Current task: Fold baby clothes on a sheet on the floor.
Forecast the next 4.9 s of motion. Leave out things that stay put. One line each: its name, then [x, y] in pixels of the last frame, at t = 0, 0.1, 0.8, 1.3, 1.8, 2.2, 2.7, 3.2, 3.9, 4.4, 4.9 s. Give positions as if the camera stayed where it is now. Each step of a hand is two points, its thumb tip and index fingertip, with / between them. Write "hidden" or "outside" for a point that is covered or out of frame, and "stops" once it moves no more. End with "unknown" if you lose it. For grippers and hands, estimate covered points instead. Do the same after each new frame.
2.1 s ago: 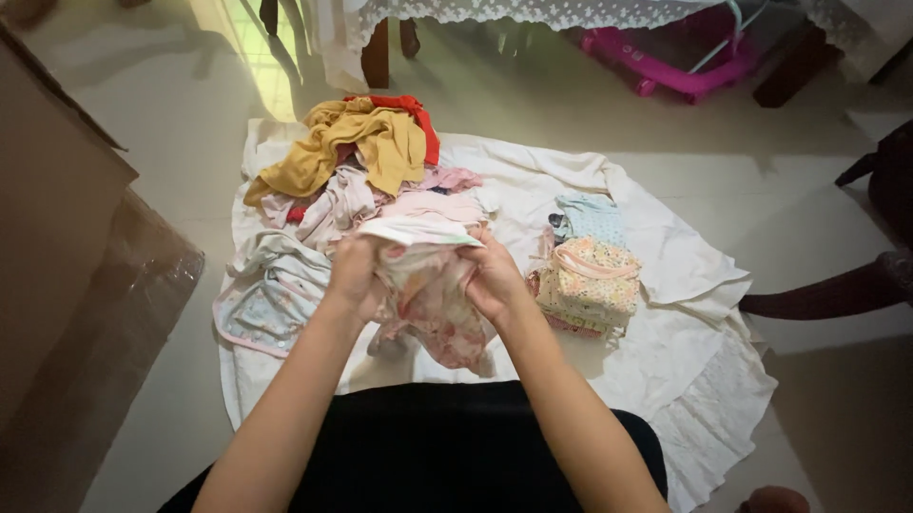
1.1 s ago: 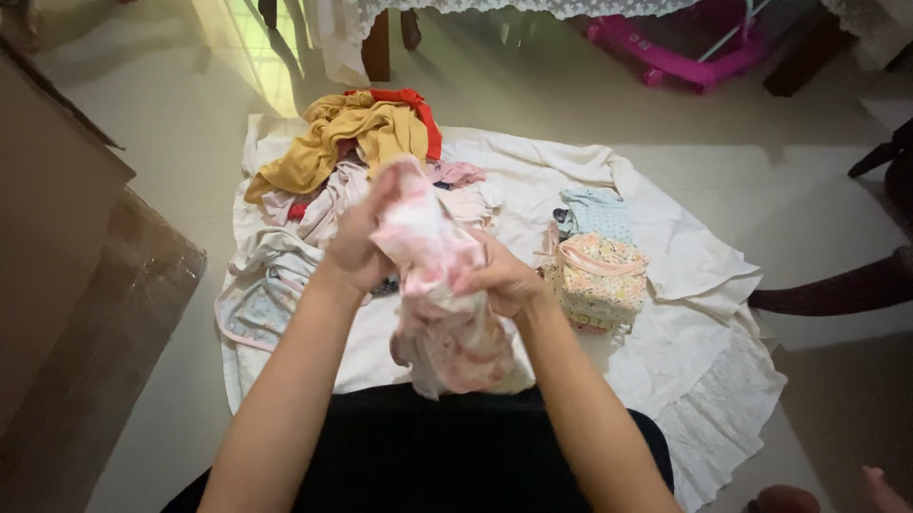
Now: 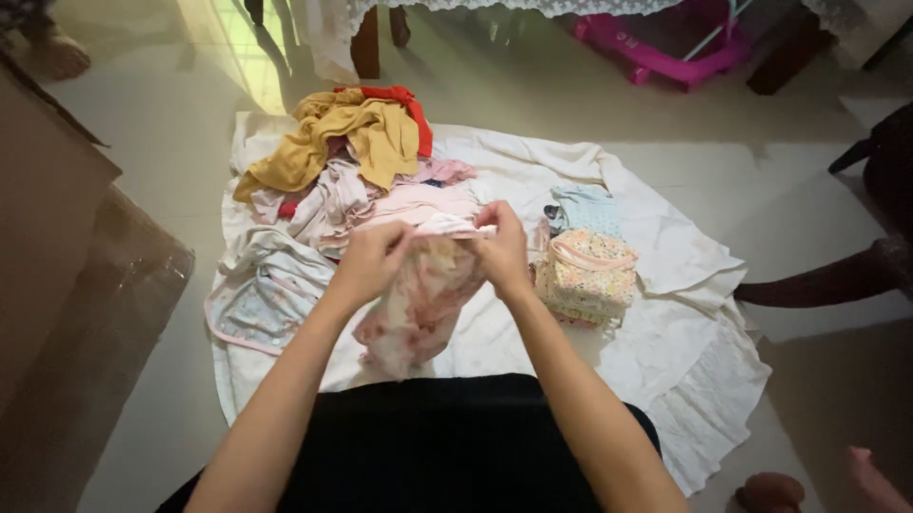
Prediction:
pink floral baby romper: [424, 292] [417, 292] [435, 283] [399, 255] [418, 291] [413, 332] [416, 313] [419, 315] [416, 313] [438, 272] [395, 271]
left hand: [413, 241]/[412, 243] [414, 227]/[409, 243] [428, 220]/[451, 236] [410, 184]/[421, 169] [412, 306]/[393, 258] [413, 272]/[413, 269] [389, 265]/[397, 257] [403, 272]/[415, 265] [398, 228]/[419, 236] [381, 240]/[394, 233] [309, 218]/[314, 199]
right hand: [458, 233]/[471, 223] [464, 233]/[479, 224] [492, 209]/[470, 194] [420, 282]/[436, 260] [421, 273]/[417, 263] [453, 268]/[455, 262] [437, 279]/[437, 263] [450, 259]/[443, 253] [450, 255]/[412, 252] [461, 274]/[440, 236] [480, 248]/[472, 250]

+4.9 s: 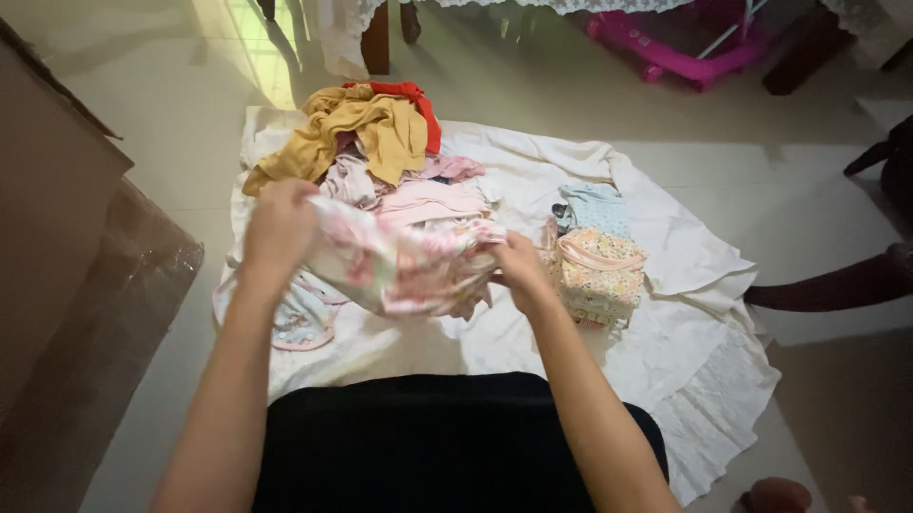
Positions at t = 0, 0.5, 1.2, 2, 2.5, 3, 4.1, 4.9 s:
pink floral baby romper: [402, 264] [454, 318] [413, 284] [396, 283] [394, 326] [419, 285] [447, 310] [417, 311]
left hand: [317, 209]/[322, 190] [439, 265]/[438, 252] [379, 243]/[410, 225] [395, 284]/[406, 276] [404, 265]/[418, 281] [383, 241]/[392, 243] [373, 277]/[369, 278] [436, 277]/[428, 273]
right hand: [487, 242]/[480, 244] [464, 269]/[462, 267] [457, 262]/[451, 248] [471, 225]/[471, 212] [433, 297]/[427, 279] [505, 256]/[507, 250] [561, 289]/[583, 280] [465, 251]/[462, 261]

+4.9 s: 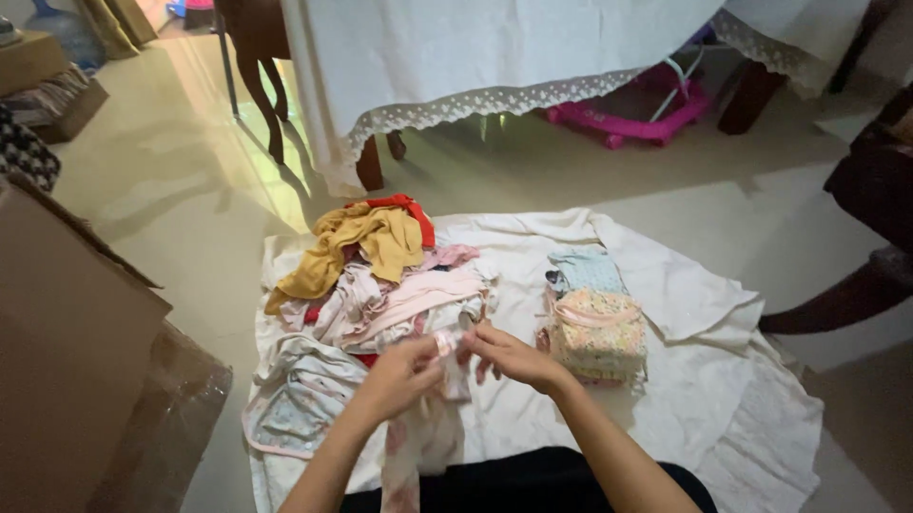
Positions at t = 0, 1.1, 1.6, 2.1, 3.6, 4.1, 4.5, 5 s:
pink floral baby romper: [428, 406] [456, 379] [452, 394] [443, 359] [309, 296] [420, 362] [441, 338] [432, 302]
left hand: [441, 370]/[433, 368] [450, 344]/[440, 330] [436, 331]/[430, 338] [396, 319]/[389, 326] [324, 214]/[336, 198] [389, 274]/[380, 272] [386, 270]/[371, 275] [380, 252]/[357, 234]
right hand: [465, 343]/[465, 353] [472, 330]/[457, 331] [468, 328]/[457, 334] [479, 321]/[477, 335] [444, 372]/[441, 334] [449, 314]/[430, 298] [461, 297]/[459, 274] [486, 226]/[485, 203]

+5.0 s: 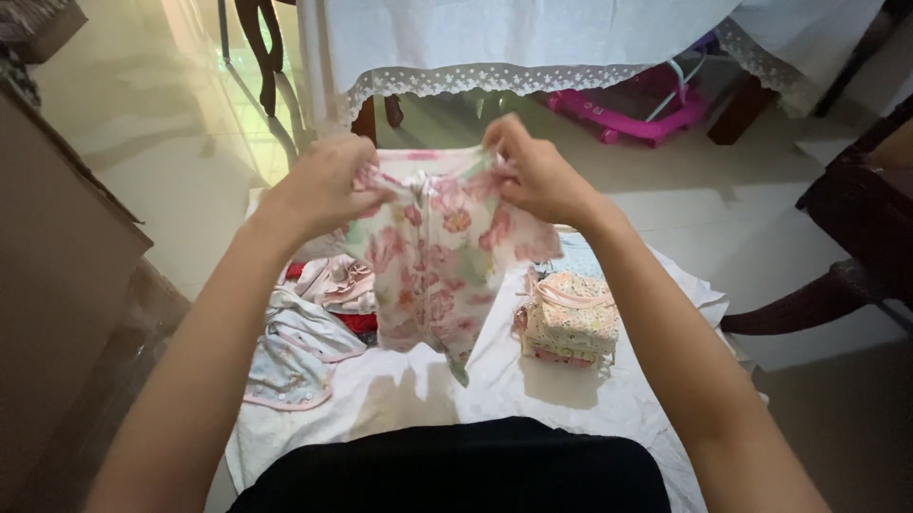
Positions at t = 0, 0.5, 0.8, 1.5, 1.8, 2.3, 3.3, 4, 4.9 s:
pink floral baby romper: [435, 254] [409, 238] [417, 232] [431, 217] [437, 231] [451, 267] [411, 318] [411, 293] [411, 288]
left hand: [387, 199]/[364, 178] [379, 166]/[359, 154] [371, 149]/[361, 151] [358, 128]/[361, 126] [364, 140]/[357, 139] [383, 208]/[372, 210] [429, 427]/[412, 407] [391, 359]/[389, 352] [418, 379]/[414, 370]
right hand: [494, 183]/[496, 160] [509, 149]/[506, 143] [482, 165]/[492, 155] [521, 143]/[523, 146] [516, 155]/[522, 150] [552, 197]/[549, 201] [474, 400]/[471, 383] [478, 334]/[470, 333] [459, 353]/[457, 344]

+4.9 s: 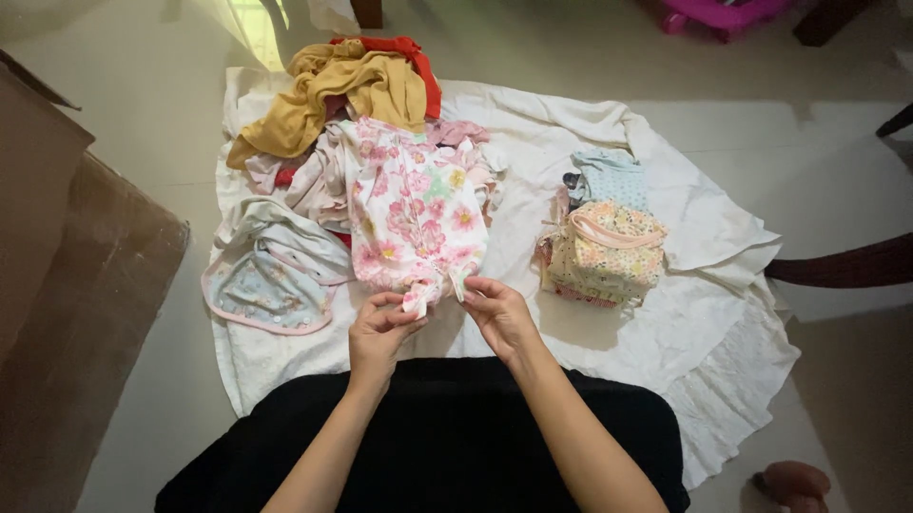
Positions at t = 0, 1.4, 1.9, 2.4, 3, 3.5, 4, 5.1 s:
pink floral baby romper: [417, 214] [413, 236] [408, 230] [414, 205] [415, 213] [415, 211] [418, 212] [417, 201]
left hand: [422, 323]/[417, 314] [418, 285]/[407, 278] [419, 266]/[406, 269] [404, 227]/[393, 232] [451, 330]/[452, 350] [437, 308]/[443, 311] [435, 298]/[445, 302] [432, 297]/[432, 292]
right hand: [470, 293]/[468, 283] [436, 288]/[433, 279] [426, 287]/[425, 285] [463, 333]/[463, 338] [464, 329]/[463, 329] [464, 319]/[462, 309] [467, 301]/[465, 305] [441, 307]/[454, 301]

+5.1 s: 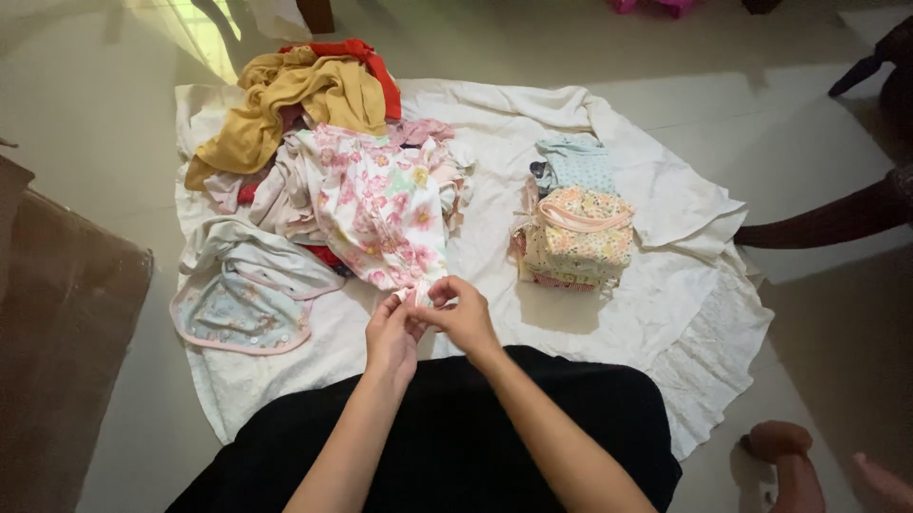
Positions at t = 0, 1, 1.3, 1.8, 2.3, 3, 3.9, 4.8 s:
pink floral baby romper: [382, 207] [374, 215] [376, 213] [377, 213] [374, 209] [383, 242] [362, 237] [425, 108]
left hand: [409, 299]/[408, 294] [404, 292]/[407, 294] [403, 298]/[404, 304] [409, 298]/[407, 301] [405, 298]/[405, 300] [385, 356]/[386, 347] [298, 158]/[292, 154] [340, 13]/[319, 4]
right hand: [417, 307]/[430, 300] [442, 290]/[434, 290] [427, 307]/[434, 299] [430, 298]/[430, 290] [431, 297]/[435, 292] [455, 344]/[458, 337] [376, 158]/[386, 158] [575, 17]/[572, 13]

